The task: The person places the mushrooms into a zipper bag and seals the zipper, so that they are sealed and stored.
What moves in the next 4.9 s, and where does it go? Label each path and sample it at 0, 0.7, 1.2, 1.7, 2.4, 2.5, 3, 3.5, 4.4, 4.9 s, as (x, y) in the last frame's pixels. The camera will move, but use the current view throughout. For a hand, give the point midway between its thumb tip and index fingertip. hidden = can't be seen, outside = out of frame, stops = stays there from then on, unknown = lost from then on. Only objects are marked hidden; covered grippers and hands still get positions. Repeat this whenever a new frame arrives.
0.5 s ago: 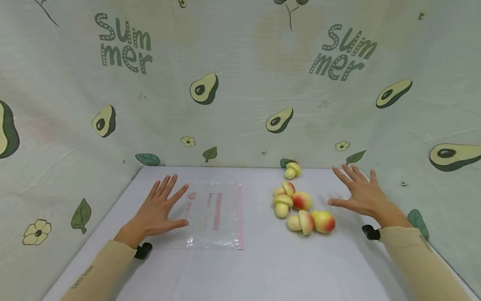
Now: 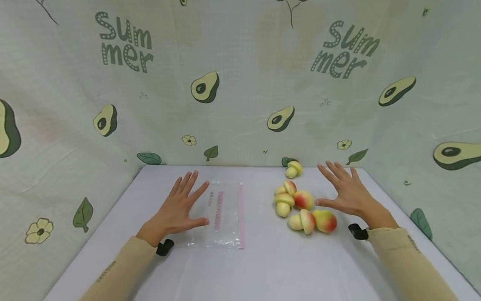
right hand: (321, 185) (285, 200) (263, 205) (253, 204) (248, 208) (248, 209) (249, 212) (247, 215) (242, 216) (242, 215)

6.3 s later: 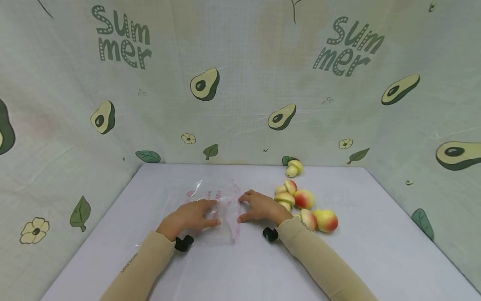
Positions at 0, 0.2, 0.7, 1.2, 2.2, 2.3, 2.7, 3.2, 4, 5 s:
left hand: (218, 216) (221, 209) (227, 206) (231, 214) (229, 214) (228, 213) (229, 211) (230, 210) (233, 208) (230, 199)

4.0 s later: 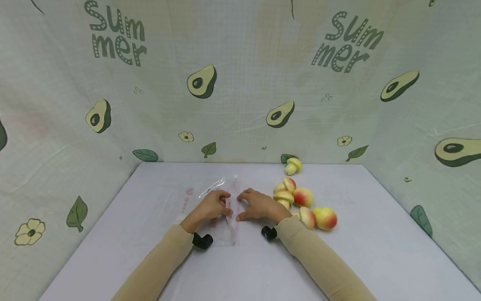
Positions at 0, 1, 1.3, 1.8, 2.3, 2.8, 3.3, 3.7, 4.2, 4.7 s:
right hand: (238, 211) (238, 211) (238, 211) (238, 204) (249, 197) (267, 199) (276, 200) (280, 202) (279, 206) (278, 206)

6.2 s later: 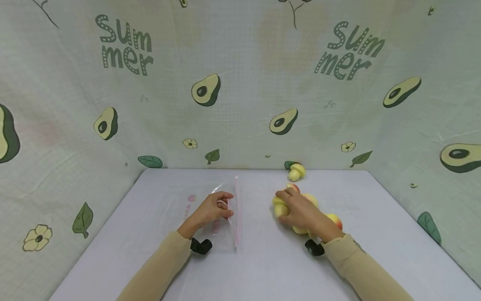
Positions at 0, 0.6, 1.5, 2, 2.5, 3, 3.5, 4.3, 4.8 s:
yellow toy mushroom with red-tinted cap: (281, 207) (263, 203) (242, 199) (240, 199) (240, 201) (237, 203) stops
right hand: (281, 209) (262, 206) (240, 201) stops

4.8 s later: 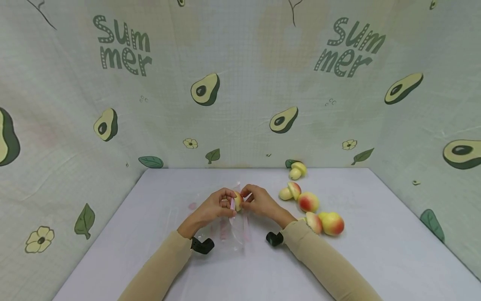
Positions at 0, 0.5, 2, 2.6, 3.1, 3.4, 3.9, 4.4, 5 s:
cream toy mushroom with red-tinted cap: (310, 222) (310, 222) (310, 222) (310, 222) (308, 225) (309, 225) (308, 223) (307, 223) (297, 219)
right hand: (242, 203) (240, 203) (287, 204) (303, 215) (310, 222) (312, 224) (312, 226) (311, 226) (302, 221)

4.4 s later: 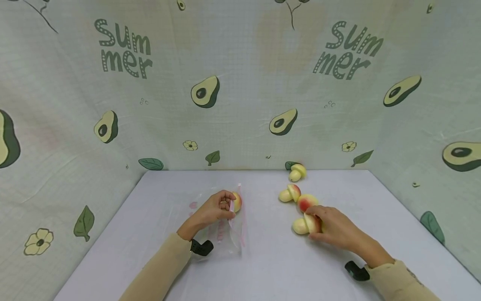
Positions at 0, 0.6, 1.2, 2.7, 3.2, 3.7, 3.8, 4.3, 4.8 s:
yellow toy mushroom with red-tinted cap: (235, 202) (235, 202) (235, 202) (235, 202) (229, 202) (225, 202) (225, 202) (216, 198) (212, 198)
cream toy mushroom with red-tinted cap: (307, 224) (297, 220) (280, 214) (253, 200) (249, 202) (247, 200) (246, 200) (242, 200) (238, 202)
right hand: (311, 228) (302, 222) (285, 216) (255, 202) (251, 203) (250, 201) (250, 201) (244, 202) (240, 205)

